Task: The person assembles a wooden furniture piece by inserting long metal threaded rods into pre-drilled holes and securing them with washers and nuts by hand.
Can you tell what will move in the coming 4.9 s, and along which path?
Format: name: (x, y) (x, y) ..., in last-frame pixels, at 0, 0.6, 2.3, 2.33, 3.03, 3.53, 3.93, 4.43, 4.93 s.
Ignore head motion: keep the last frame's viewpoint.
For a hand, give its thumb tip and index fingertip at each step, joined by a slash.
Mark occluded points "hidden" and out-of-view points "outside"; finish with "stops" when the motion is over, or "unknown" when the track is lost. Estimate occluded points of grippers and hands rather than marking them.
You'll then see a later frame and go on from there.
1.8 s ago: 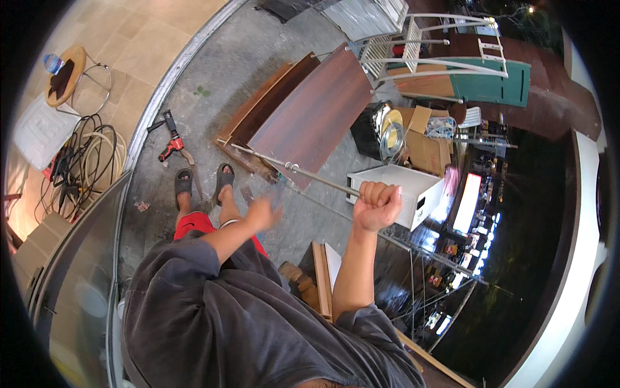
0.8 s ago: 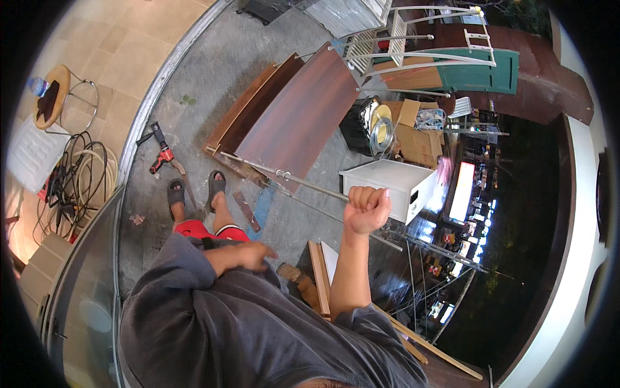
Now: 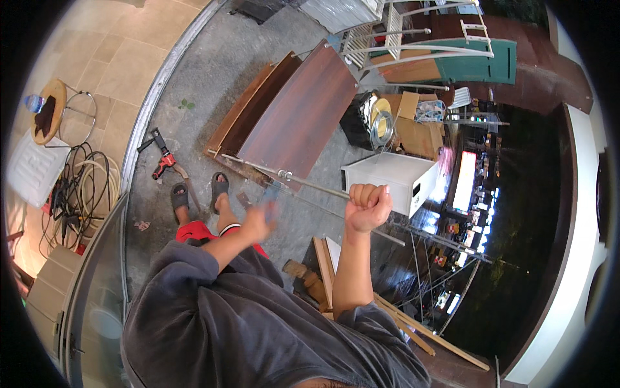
small metal nut with washer: (286, 176) (286, 173) (286, 172) (286, 172) (288, 175) (289, 175) (288, 174) (285, 171) (272, 168)
left hand: (270, 219)/(270, 189) (275, 223)/(278, 200) (278, 217)/(279, 193) (280, 214)/(281, 189) (276, 197)/(275, 170) (281, 219)/(288, 191) (284, 180)/(294, 166) (286, 178)/(285, 166) (279, 177)/(281, 165)
right hand: (389, 185)/(373, 203) (391, 182)/(375, 201) (388, 184)/(372, 203) (388, 183)/(371, 203) (388, 182)/(371, 201) (387, 180)/(372, 201) (386, 182)/(369, 202) (374, 173)/(358, 195) (365, 168)/(353, 190)

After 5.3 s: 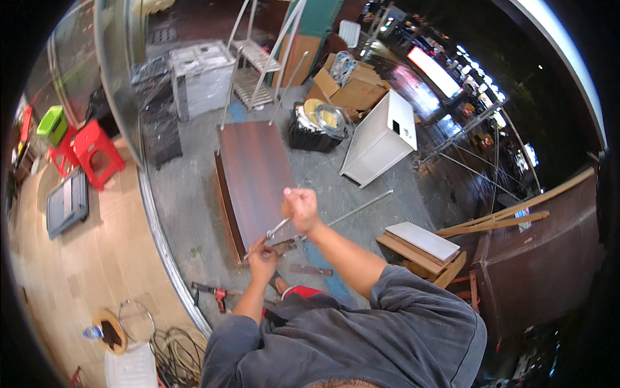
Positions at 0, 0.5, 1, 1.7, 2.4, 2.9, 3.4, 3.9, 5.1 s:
left hand: (273, 252)/(267, 240) (272, 253)/(257, 235) (273, 254)/(261, 238) (272, 251)/(260, 235) (270, 249)/(261, 235) (265, 249)/(259, 233) (277, 257)/(271, 240) (279, 257)/(261, 236) (285, 259)/(275, 240)

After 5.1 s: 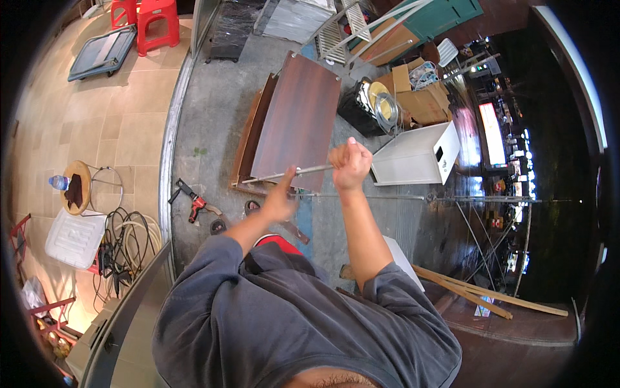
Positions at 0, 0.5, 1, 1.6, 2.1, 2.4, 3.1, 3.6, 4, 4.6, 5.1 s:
left hand: (288, 200)/(289, 177) (297, 231)/(303, 211) (286, 207)/(287, 187) (300, 209)/(301, 189) (304, 228)/(311, 213) (297, 216)/(300, 198) (296, 200)/(296, 183) (307, 236)/(316, 217) (306, 239)/(317, 220) (291, 192)/(285, 169) (299, 206)/(295, 176)

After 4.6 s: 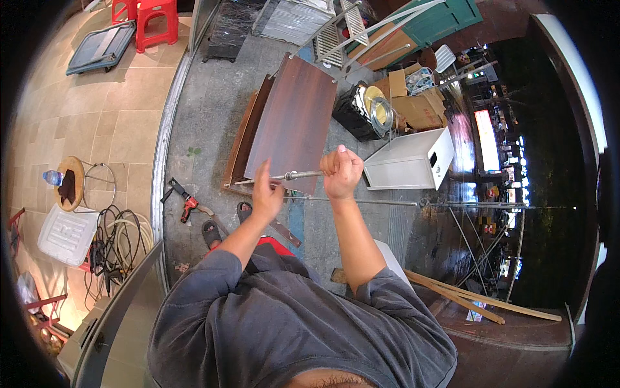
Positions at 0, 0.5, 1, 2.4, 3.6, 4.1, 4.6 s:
small metal nut with washer: (291, 176) (295, 176) (294, 175) (274, 177) (277, 169) (278, 165) (286, 171)
left hand: (283, 195)/(277, 171) (290, 208)/(287, 178) (293, 240)/(302, 221) (275, 194)/(275, 166) (275, 196)/(274, 167) (275, 222)/(283, 200) (280, 210)/(281, 183)
right hand: (343, 144)/(341, 169) (346, 147)/(343, 171) (343, 143)/(341, 166) (322, 138)/(319, 163) (320, 138)/(318, 162) (325, 135)/(323, 160) (325, 141)/(320, 164)

